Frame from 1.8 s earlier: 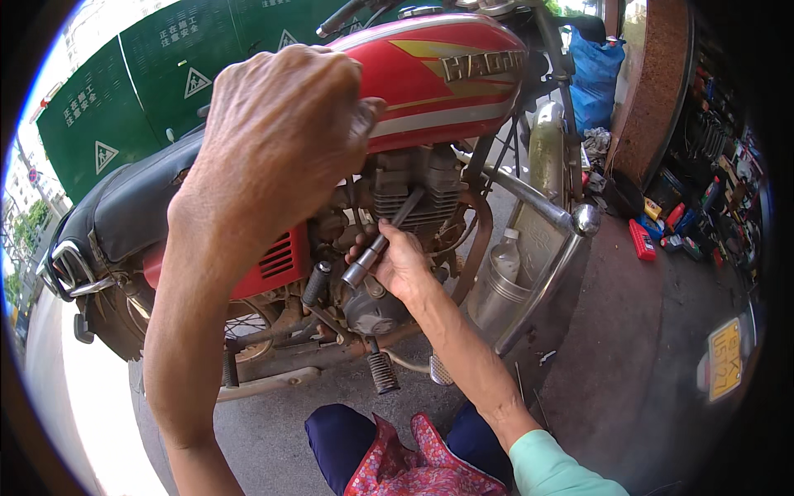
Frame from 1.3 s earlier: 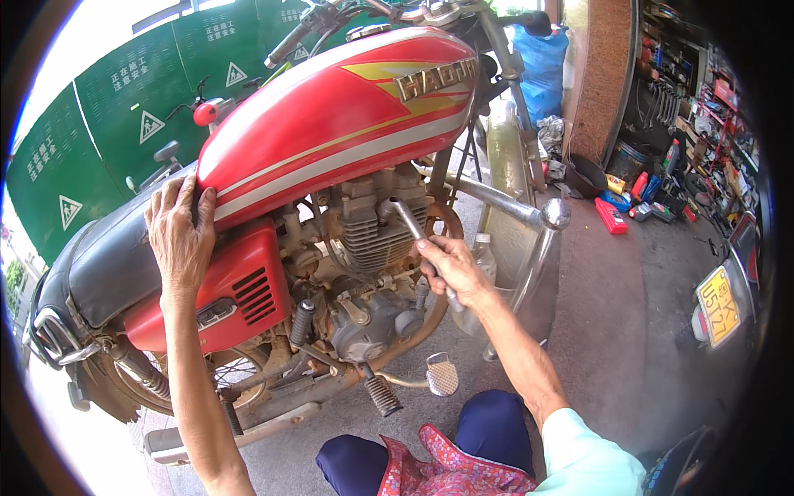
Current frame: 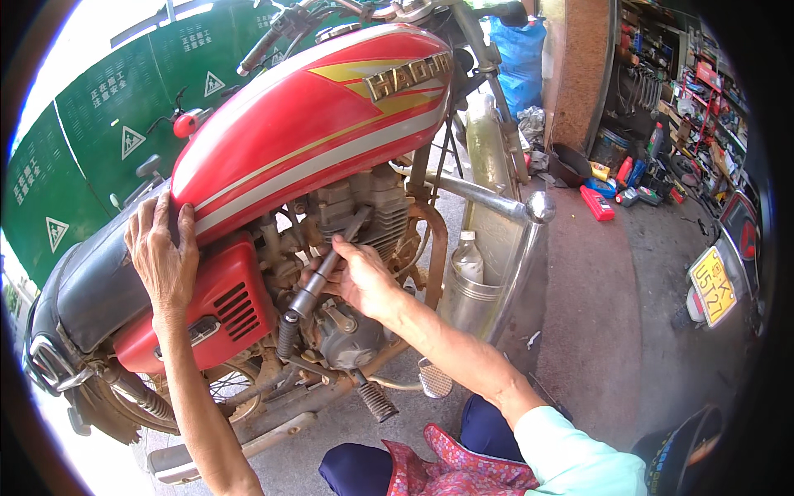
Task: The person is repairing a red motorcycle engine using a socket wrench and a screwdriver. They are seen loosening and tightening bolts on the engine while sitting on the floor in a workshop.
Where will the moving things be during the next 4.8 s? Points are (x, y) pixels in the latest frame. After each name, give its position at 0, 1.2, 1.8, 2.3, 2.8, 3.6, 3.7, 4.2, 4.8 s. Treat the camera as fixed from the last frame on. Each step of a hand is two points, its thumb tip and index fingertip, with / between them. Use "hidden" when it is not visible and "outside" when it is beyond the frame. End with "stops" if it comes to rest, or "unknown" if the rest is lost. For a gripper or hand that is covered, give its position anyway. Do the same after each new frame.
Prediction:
L-shaped metal socket wrench: (328, 265) (419, 216) (454, 362) (474, 352) (468, 349) (335, 440) (322, 446) (321, 450) (422, 294)
left hand: (184, 209)/(163, 192) (186, 211)/(162, 194) (353, 224)/(352, 221) (341, 228)/(339, 228) (361, 217)/(363, 211) (304, 414)/(326, 431) (292, 423)/(316, 439) (298, 425)/(321, 444) (369, 322)/(347, 319)
right hand: (343, 237)/(327, 257) (414, 224)/(428, 229) (454, 382)/(454, 391) (473, 369)/(473, 381) (470, 367)/(467, 377) (368, 208)/(376, 213) (367, 211)/(375, 213) (369, 209)/(381, 208) (421, 316)/(416, 338)

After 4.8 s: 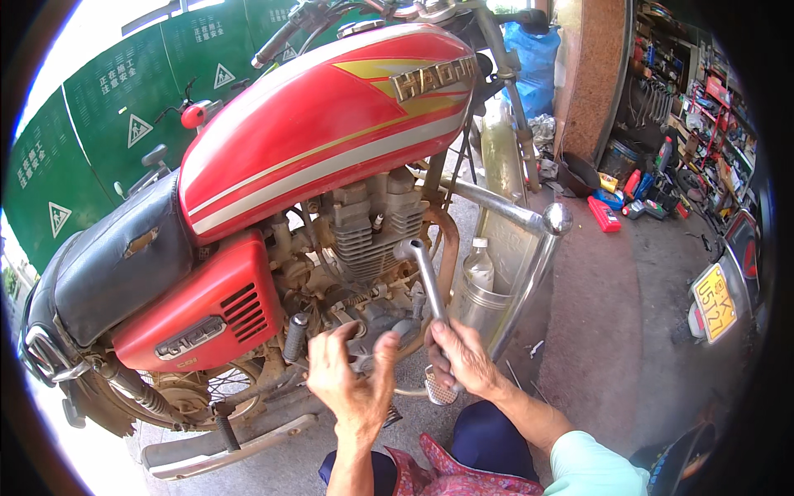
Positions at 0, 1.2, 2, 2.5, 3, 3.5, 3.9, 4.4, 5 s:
L-shaped metal socket wrench: (435, 301) (408, 267) (433, 243) (352, 270) (368, 276) (426, 240) (354, 267) (429, 245) (445, 387)
left hand: (383, 328)/(359, 324) (271, 345)/(269, 341) (276, 347)/(275, 342) (275, 344)/(274, 343) (272, 345)/(273, 347) (279, 349)/(280, 347) (285, 346)/(286, 346) (285, 344)/(287, 338) (364, 229)/(366, 225)
right hand: (434, 324)/(427, 345) (402, 264)/(397, 274) (424, 245)/(430, 258) (347, 253)/(343, 268) (361, 260)/(358, 274) (420, 247)/(424, 256) (355, 248)/(351, 261) (427, 253)/(431, 268) (442, 408)/(446, 420)

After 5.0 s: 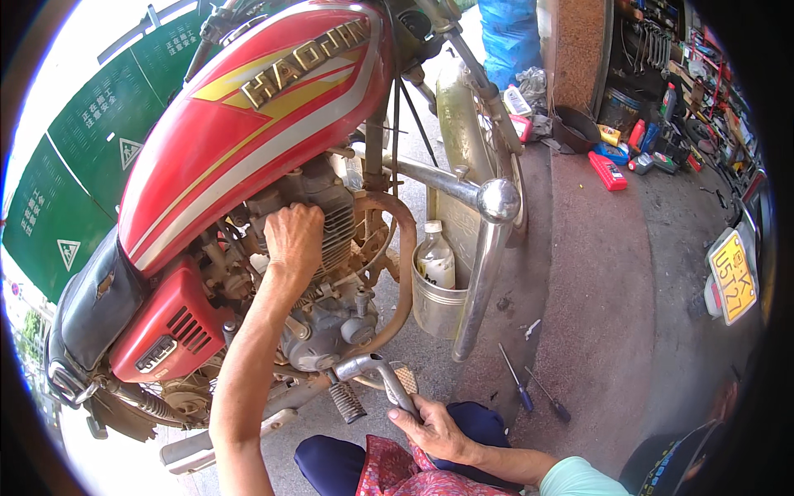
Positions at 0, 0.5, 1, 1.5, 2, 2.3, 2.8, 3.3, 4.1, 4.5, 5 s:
L-shaped metal socket wrench: (398, 389) (425, 385) (426, 382) (420, 362) (306, 277) (313, 282) (340, 264) (283, 276) (296, 278) (360, 233) (468, 356)
left hand: (302, 230)/(305, 225) (290, 231)/(296, 221) (294, 229)/(295, 224) (295, 304)/(292, 297) (245, 325)/(240, 318) (248, 323)/(243, 321) (250, 322)/(247, 320) (239, 324)/(243, 319) (241, 324)/(243, 317) (243, 322)/(243, 317) (296, 241)/(290, 235)
right hand: (390, 412)/(402, 422) (412, 410)/(418, 409) (414, 410)/(419, 408) (412, 375)/(413, 385) (290, 255)/(293, 273) (302, 262)/(300, 279) (328, 258)/(329, 270) (284, 245)/(274, 264) (294, 255)/(291, 273) (356, 239)/(368, 249) (452, 364)/(470, 376)

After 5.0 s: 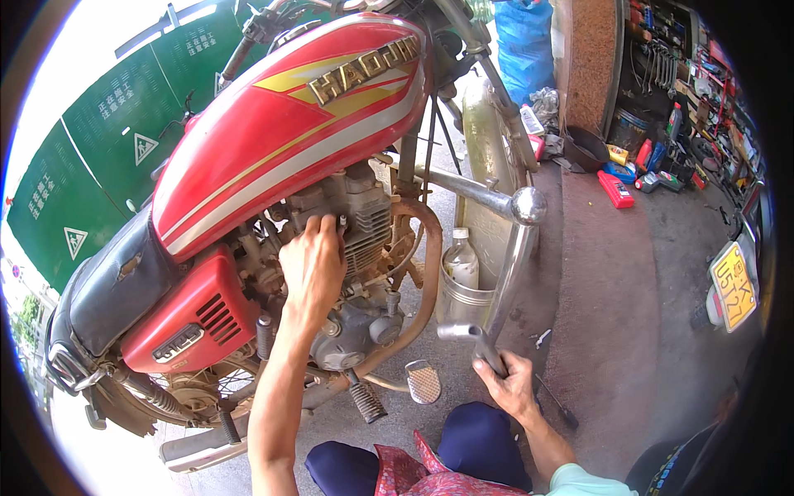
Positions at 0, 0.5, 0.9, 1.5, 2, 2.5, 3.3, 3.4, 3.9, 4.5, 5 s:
L-shaped metal socket wrench: (490, 355) (532, 399) (527, 413) (530, 422) hidden hidden (532, 433) (529, 436) (472, 326) (327, 275) (391, 233)
left hand: (333, 238)/(328, 233) (329, 228)/(333, 220) (327, 229)/(333, 218) (378, 357)/(366, 356) (373, 379)/(353, 387) (375, 379)/(363, 390) (365, 382)/(349, 383) (366, 383)/(352, 387) (379, 385)/(357, 386) (382, 384)/(361, 386) (383, 384)/(364, 388)
right hand: (476, 363)/(491, 375) (524, 412)/(532, 421) (522, 422)/(529, 428) (527, 415)/(533, 414) (341, 216)/(355, 223) (348, 213)/(357, 218) (530, 442)/(533, 436) (528, 443)/(532, 440) (465, 328)/(455, 337) (330, 236)/(315, 255) (385, 236)/(395, 247)

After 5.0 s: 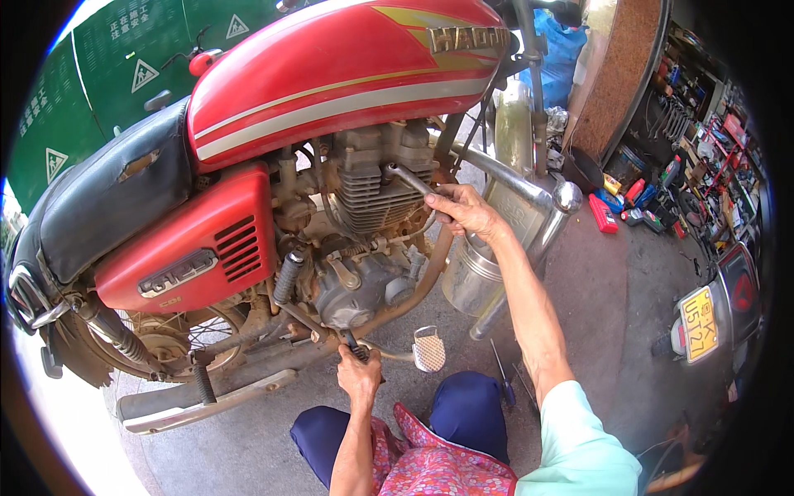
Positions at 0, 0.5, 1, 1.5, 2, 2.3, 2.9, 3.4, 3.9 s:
L-shaped metal socket wrench: (429, 195) (351, 217) (379, 231) (405, 228) (434, 211) (426, 215) (436, 199) (348, 218) (433, 202)
right hand: (425, 196)/(428, 210) (371, 174)/(354, 188) (381, 201)/(368, 219) (398, 205)/(390, 220) (421, 199)/(418, 219) (421, 204)/(412, 224) (437, 192)/(438, 211) (361, 191)/(342, 209) (436, 199)/(436, 222)

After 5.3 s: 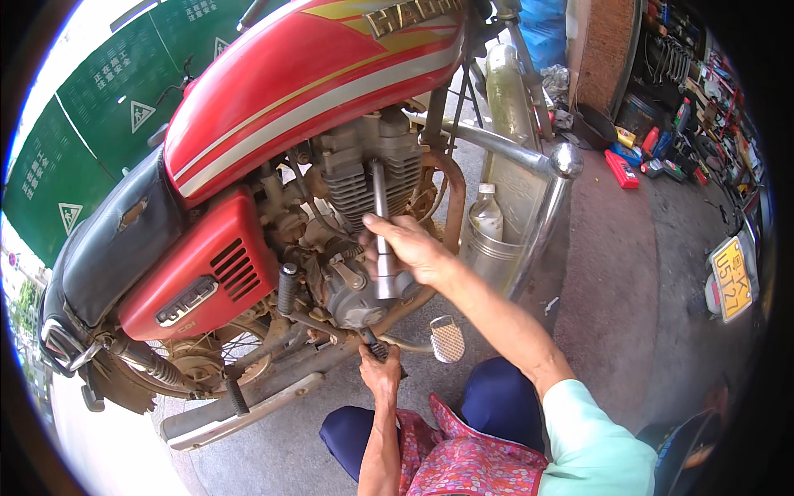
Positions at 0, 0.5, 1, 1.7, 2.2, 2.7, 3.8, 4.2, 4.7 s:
L-shaped metal socket wrench: (382, 227) (397, 220) (433, 190) (361, 228) (449, 202) (498, 322) (495, 316) stops
left hand: (393, 346)/(377, 350) (394, 345)/(378, 349) (394, 346)/(378, 349) (393, 346)/(376, 348) (392, 346)/(367, 344) (359, 176)/(361, 165) stops
right hand: (370, 211)/(367, 233) (392, 212)/(389, 229) (428, 200)/(430, 211) (354, 218)/(349, 233) (464, 227)/(458, 244) (481, 357)/(480, 360) (490, 358)/(497, 356) (484, 359)/(492, 356) (484, 357)/(489, 353)

